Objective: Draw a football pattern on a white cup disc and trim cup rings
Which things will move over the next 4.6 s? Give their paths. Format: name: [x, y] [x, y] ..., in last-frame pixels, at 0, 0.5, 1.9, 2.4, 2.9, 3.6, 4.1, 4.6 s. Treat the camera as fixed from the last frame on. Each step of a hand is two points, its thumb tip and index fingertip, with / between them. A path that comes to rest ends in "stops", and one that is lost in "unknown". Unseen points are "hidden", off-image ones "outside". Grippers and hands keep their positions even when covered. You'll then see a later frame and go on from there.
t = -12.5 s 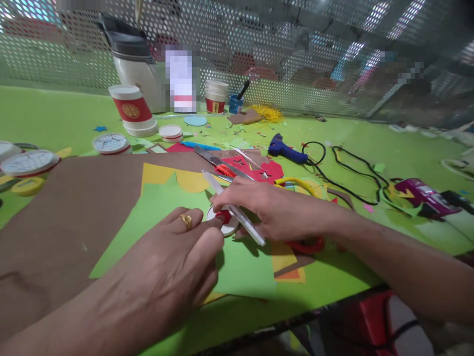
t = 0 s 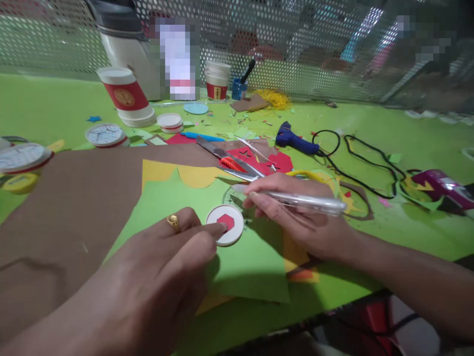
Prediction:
clear silver pen: [290, 199] [291, 202] [250, 212] [254, 232] [266, 227] [252, 208] [273, 208] [257, 206]
left hand: [195, 260]/[230, 240] [214, 236]/[220, 225] [226, 240]/[216, 201] [228, 239]/[214, 211] [226, 242]/[216, 219] [226, 245]/[216, 222] [225, 243]/[219, 224] [228, 244]/[223, 225]
right hand: [255, 201]/[246, 202] [256, 204]/[247, 203] [223, 218]/[223, 216] [236, 226]/[231, 231] [237, 233]/[234, 225] [224, 235]/[230, 208] [233, 232]/[242, 209] [234, 230]/[235, 207]

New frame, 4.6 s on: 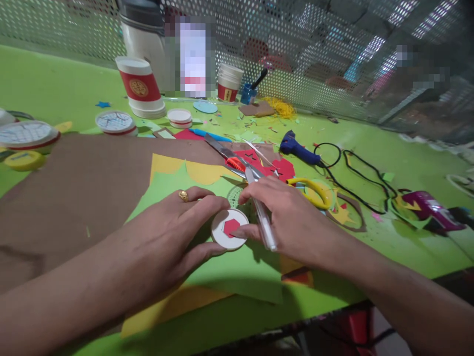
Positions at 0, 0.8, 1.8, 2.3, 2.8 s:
clear silver pen: [260, 208] [262, 225] [273, 255] [274, 258] [293, 239]
left hand: [232, 241]/[227, 222] [238, 254]/[234, 228] [223, 247]/[228, 216] [223, 242]/[229, 221] [221, 236]/[229, 240]
right hand: [236, 229]/[238, 207] [242, 230]/[247, 226] [257, 245]/[235, 247] [254, 254]/[246, 267] [254, 231]/[235, 223]

